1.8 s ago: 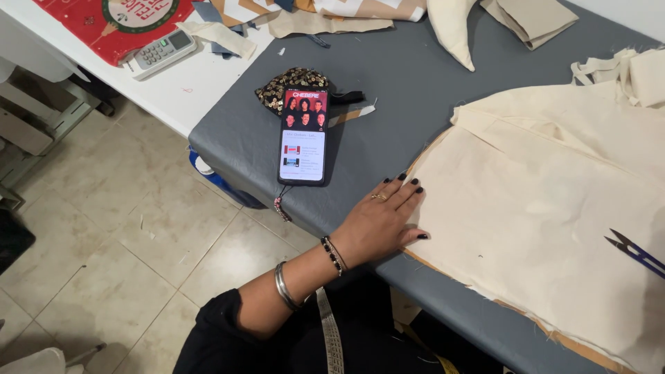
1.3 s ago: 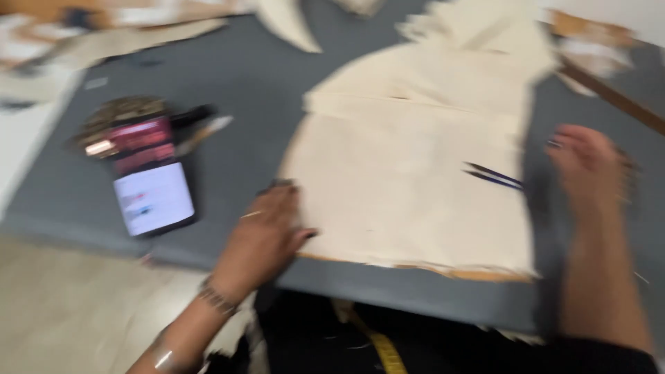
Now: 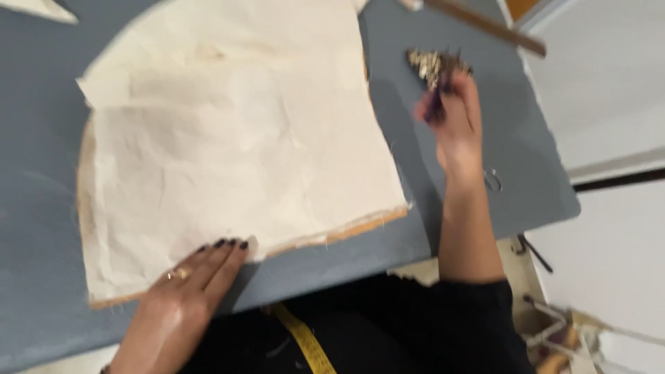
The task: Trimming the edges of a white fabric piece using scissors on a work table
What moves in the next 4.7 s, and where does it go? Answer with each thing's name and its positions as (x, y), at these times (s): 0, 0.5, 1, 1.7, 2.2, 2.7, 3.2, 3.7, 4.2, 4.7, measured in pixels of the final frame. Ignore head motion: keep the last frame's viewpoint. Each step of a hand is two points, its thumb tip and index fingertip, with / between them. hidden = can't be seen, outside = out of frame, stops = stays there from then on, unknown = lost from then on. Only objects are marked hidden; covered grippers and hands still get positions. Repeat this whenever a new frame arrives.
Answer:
cream fabric piece with tan backing: (239, 130) (242, 140) (237, 141) (219, 173) (226, 178) (225, 193) (225, 189) (222, 188) (218, 193) (216, 196)
blue thread snips: (437, 102) (369, 233) (355, 219) (341, 259) (305, 289) (318, 280) (317, 282) (349, 292) (325, 294) (312, 283)
left hand: (210, 287)/(242, 252) (178, 274)/(189, 259) (177, 260)/(182, 253) (130, 306)/(151, 294) (277, 321)/(293, 291) (290, 310)/(298, 297) (297, 271)/(296, 275) (299, 275)/(298, 279) (295, 273)/(289, 285) (292, 273)/(295, 277)
right hand: (437, 96)/(441, 90) (358, 229)/(357, 210) (365, 213)/(360, 204) (356, 251)/(347, 247) (325, 265)/(317, 261) (330, 263)/(326, 263) (333, 261)/(324, 264) (344, 294)/(356, 259) (339, 295)/(337, 279) (333, 287)/(339, 277)

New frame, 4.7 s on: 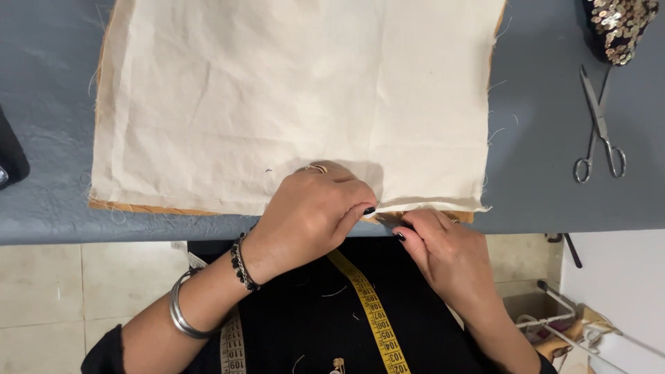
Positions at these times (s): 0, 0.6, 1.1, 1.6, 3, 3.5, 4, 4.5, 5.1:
cream fabric piece with tan backing: (296, 93) (297, 91) (297, 87) (300, 84) (312, 91) (309, 92) (312, 93) (308, 100) (303, 102)
blue thread snips: (397, 223) (397, 222) (395, 220) (391, 221) (357, 258) (412, 233) (406, 227) (401, 213) (397, 220)
left hand: (365, 206)/(365, 212) (368, 204)/(364, 209) (365, 203)/(363, 211) (368, 206)/(366, 210) (373, 205)/(371, 209) (377, 225)/(377, 219) (378, 231)/(375, 261) (364, 238)/(368, 242) (360, 254)/(366, 221)
right hand: (397, 232)/(403, 223) (395, 227)/(400, 220) (393, 227)/(400, 223) (386, 229)/(394, 220) (352, 260)/(368, 246) (396, 225)/(389, 214) (395, 227)/(386, 216) (400, 206)/(388, 200) (388, 219)/(375, 207)

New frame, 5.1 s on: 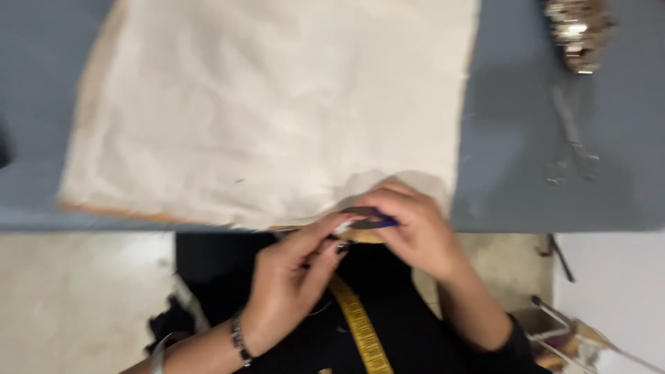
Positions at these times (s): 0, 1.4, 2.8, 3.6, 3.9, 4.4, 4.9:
blue thread snips: (372, 218) (390, 230) (387, 229) (378, 243) (370, 233) (366, 232) (364, 229)
left hand: (335, 251)/(342, 219) (333, 231)/(328, 237) (334, 244)/(342, 215) (331, 213)/(333, 224) (329, 214)/(326, 229) (333, 215)/(331, 226) (334, 212)/(333, 222)
right hand: (362, 217)/(352, 205) (365, 238)/(371, 207) (377, 231)/(372, 214) (384, 250)/(380, 232) (371, 243)/(376, 227) (366, 240)/(369, 227) (361, 231)/(365, 226)

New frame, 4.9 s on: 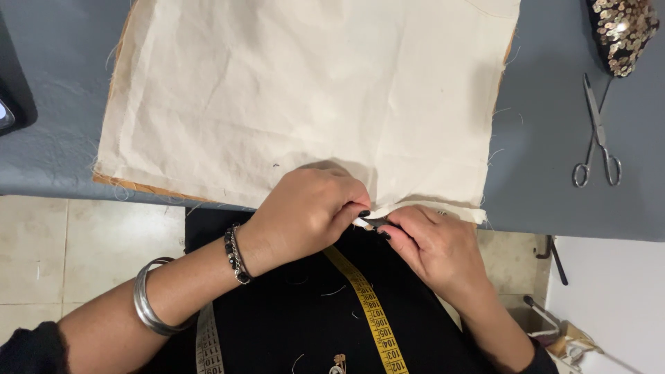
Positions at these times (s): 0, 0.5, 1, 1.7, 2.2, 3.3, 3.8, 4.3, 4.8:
cream fabric piece with tan backing: (306, 93) (311, 90) (313, 99) (313, 98) (309, 89) (322, 98) stops
blue thread snips: (387, 223) (457, 228) (398, 225) (399, 207) (440, 189) (559, 114) stops
silver scissors: (597, 132) (597, 132) (597, 132) (597, 132) (597, 132) (586, 177) (520, 257) (425, 249) (423, 243)
left hand: (363, 206)/(360, 216) (369, 208)/(366, 218) (355, 247)/(356, 240) (359, 240)/(356, 249) (376, 221)/(365, 221) (357, 208)/(355, 220) (359, 210)/(360, 216) stops
right hand: (387, 226)/(389, 221) (418, 251)/(429, 214) (386, 224)/(379, 210) (391, 206)/(387, 196) (418, 195)/(420, 177) (589, 224)/(603, 195) (509, 283)/(530, 233) (439, 290)/(458, 267) (436, 283)/(463, 261)

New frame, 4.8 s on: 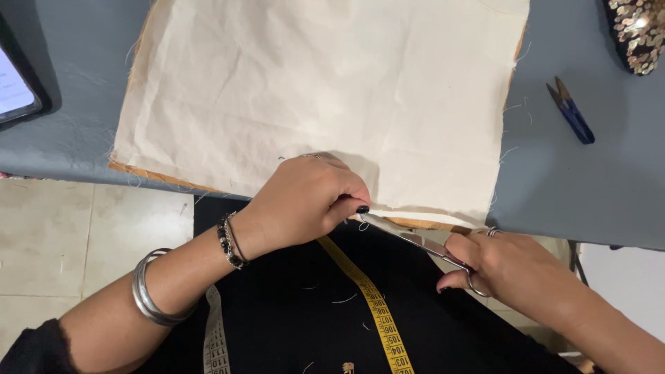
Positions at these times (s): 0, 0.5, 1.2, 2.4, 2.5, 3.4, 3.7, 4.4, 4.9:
cream fabric piece with tan backing: (324, 96) (322, 96) (316, 96) (314, 96) (315, 96) (316, 100) stops
left hand: (359, 203)/(359, 211) (364, 200)/(360, 209) (365, 202)/(360, 211) (362, 195)/(358, 204) (362, 194)/(361, 203) (347, 211)/(341, 218) (346, 209)/(341, 217) (339, 199)/(340, 209) (343, 200)/(339, 208)

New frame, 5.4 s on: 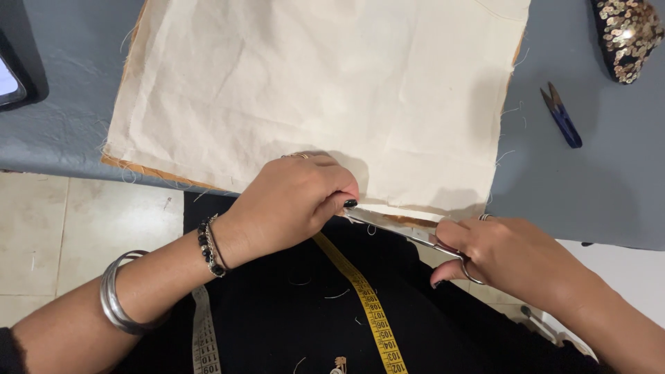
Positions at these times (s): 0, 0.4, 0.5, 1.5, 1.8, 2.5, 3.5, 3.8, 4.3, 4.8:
silver scissors: (419, 236) (418, 235) (418, 234) (419, 237) (418, 234) (347, 199) (354, 170) (420, 234) (416, 238) (416, 241)
left hand: (343, 195)/(343, 204) (346, 195)/(345, 203) (346, 196)/(344, 205) (333, 222)/(329, 218) (342, 228)/(311, 206) (336, 218)/(308, 210) (337, 206)/(323, 213) (337, 208)/(324, 213) (330, 205)/(319, 220) (335, 205)/(325, 214)
right hand: (433, 279)/(467, 250) (433, 270)/(465, 248) (433, 270)/(464, 247) (435, 273)/(463, 251) (434, 278)/(460, 251) (362, 217)/(364, 207) (366, 196)/(392, 199) (429, 310)/(445, 263) (428, 290)/(460, 260) (429, 284)/(455, 255)

